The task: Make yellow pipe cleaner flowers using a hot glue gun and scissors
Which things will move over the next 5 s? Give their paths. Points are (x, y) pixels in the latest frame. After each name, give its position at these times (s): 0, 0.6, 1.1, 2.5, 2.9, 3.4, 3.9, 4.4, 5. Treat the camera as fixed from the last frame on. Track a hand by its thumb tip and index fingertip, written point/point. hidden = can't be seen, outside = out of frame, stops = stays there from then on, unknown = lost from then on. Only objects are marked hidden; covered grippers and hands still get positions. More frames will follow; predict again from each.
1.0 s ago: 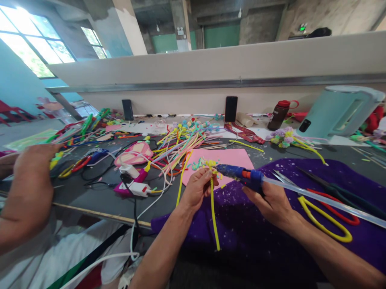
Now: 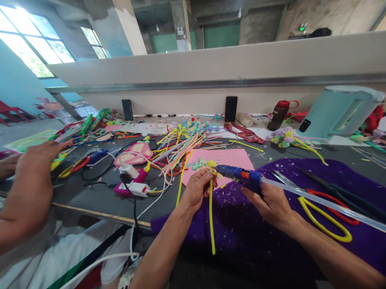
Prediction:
yellow pipe cleaner flower with stem: (210, 206) (210, 206) (210, 206) (212, 212) (211, 214) (201, 214) (198, 212) stops
blue hot glue gun: (242, 175) (242, 175) (256, 154) (246, 160) stops
left hand: (213, 172)/(216, 178) (213, 172)/(215, 178) (214, 172)/(215, 178) (221, 177)/(221, 184) (224, 180)/(226, 186) (227, 190)/(229, 200) (227, 195)/(228, 205) stops
right hand: (245, 189)/(241, 180) (246, 189)/(244, 184) (258, 164)/(262, 167) (226, 183)/(223, 178) (231, 182)/(229, 183) (239, 176)/(239, 176) (238, 186)/(238, 188) (237, 187)/(237, 191) (236, 188)/(238, 193)

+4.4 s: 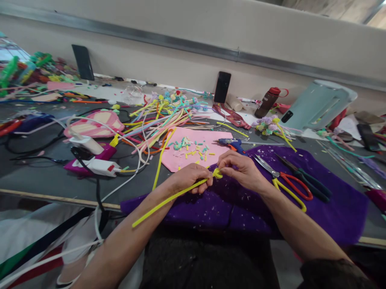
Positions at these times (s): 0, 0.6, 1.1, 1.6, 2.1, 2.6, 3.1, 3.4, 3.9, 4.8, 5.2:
yellow pipe cleaner flower with stem: (177, 195) (178, 195) (181, 194) (195, 185) (215, 189) (212, 192) (211, 191) (211, 192) (196, 180) (172, 160) (163, 159)
left hand: (211, 177)/(211, 187) (210, 177)/(211, 187) (212, 172)/(212, 183) (206, 158)/(210, 165) (208, 158)/(214, 161) (211, 164)/(212, 164) (211, 163)/(210, 164) (212, 163)/(210, 166) (196, 150)/(194, 153) (185, 133)/(186, 135) (170, 127)/(172, 130)
right hand: (222, 170)/(222, 174) (221, 171)/(222, 176) (233, 158)/(227, 155) (214, 170)/(208, 175) (212, 168)/(209, 176) (207, 175)/(208, 184) (208, 172)/(211, 170) (212, 168)/(211, 173) (233, 152)/(231, 160) (224, 164)/(221, 165) (212, 162)/(208, 164)

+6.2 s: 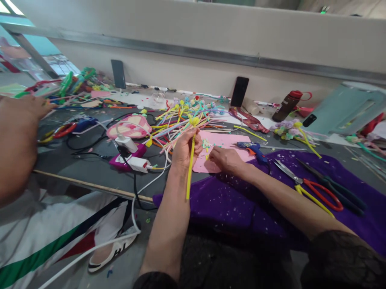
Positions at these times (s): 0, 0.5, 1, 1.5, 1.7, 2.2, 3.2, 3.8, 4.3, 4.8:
yellow pipe cleaner flower with stem: (191, 158) (188, 156) (184, 157) (193, 157) (193, 157) (194, 160) (225, 177) stops
short yellow pipe cleaner piece: hidden hidden hidden hidden hidden (212, 153) (235, 148) stops
left hand: (197, 130)/(199, 131) (190, 129)/(193, 129) (185, 126)/(188, 129) (198, 129)/(199, 131) (199, 129)/(201, 131) (200, 131)/(203, 132) (235, 147)/(233, 153) stops
right hand: (213, 159)/(212, 158) (210, 149)/(207, 147) (221, 145)/(218, 146) (222, 148)/(216, 148) (211, 149)/(209, 151) (213, 146)/(212, 148) (239, 150)/(236, 149) (237, 152)/(235, 154) (244, 147)/(240, 147) (240, 151)/(239, 152)

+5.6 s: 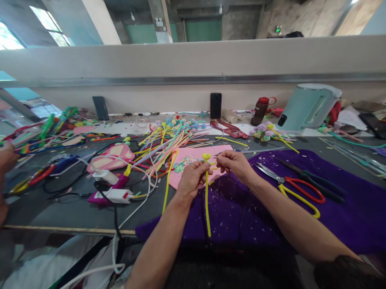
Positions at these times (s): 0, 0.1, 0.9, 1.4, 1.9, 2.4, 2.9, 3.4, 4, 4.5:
yellow pipe cleaner flower with stem: (206, 195) (207, 193) (205, 194) (208, 195) (206, 200) (205, 200) (205, 195) (204, 195) (208, 189) (208, 186)
blue hot glue gun: (234, 154) (234, 154) (234, 154) (234, 154) (234, 154) (234, 154) (234, 154) (233, 155) (234, 142) (233, 153)
left hand: (211, 164)/(210, 171) (211, 163)/(209, 170) (210, 163)/(210, 168) (212, 164)/(212, 172) (213, 165)/(211, 173) (213, 166)/(211, 173) (209, 163)/(210, 172) (208, 163)/(208, 171) (199, 159)/(201, 164) (200, 159)/(200, 164)
right hand: (218, 158)/(219, 164) (219, 156)/(220, 164) (215, 163)/(216, 164) (216, 167)/(213, 169) (215, 168)/(215, 169) (217, 168)/(216, 169) (243, 146)/(243, 151) (238, 161)/(241, 163) (232, 155)/(231, 150) (232, 167)/(228, 164)

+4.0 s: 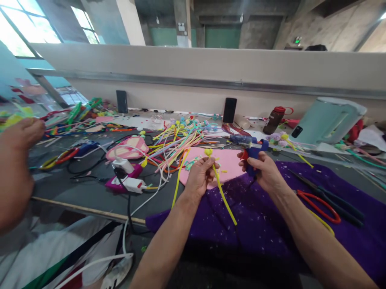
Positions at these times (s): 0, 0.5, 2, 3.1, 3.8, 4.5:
blue hot glue gun: (251, 146) (253, 156) (250, 162) (248, 163) stops
right hand: (247, 159)/(246, 154) (248, 170)/(243, 167) (245, 175)/(245, 173) (244, 175)/(243, 171) (243, 176)/(242, 172) (245, 175)/(244, 174)

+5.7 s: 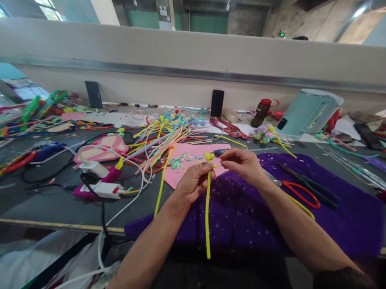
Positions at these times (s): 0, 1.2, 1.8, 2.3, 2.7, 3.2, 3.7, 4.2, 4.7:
yellow pipe cleaner flower with stem: (207, 204) (193, 207) (192, 207) (193, 207) (193, 208) (192, 206) (193, 206) (195, 202) (208, 199)
left hand: (213, 166)/(213, 172) (224, 185)/(222, 191) (224, 186)/(223, 193) (225, 186)/(223, 192) (225, 186)/(223, 192) (224, 184)/(221, 191) (225, 185)/(220, 193) (224, 177)/(224, 183) (225, 178)/(222, 188)
right hand: (223, 163)/(222, 160) (231, 172)/(229, 174) (229, 175)/(229, 177) (228, 176)/(228, 178) (228, 178)/(228, 179) (234, 168)/(224, 164) (230, 187)/(222, 178) (236, 168)/(226, 152) (232, 189)/(221, 162)

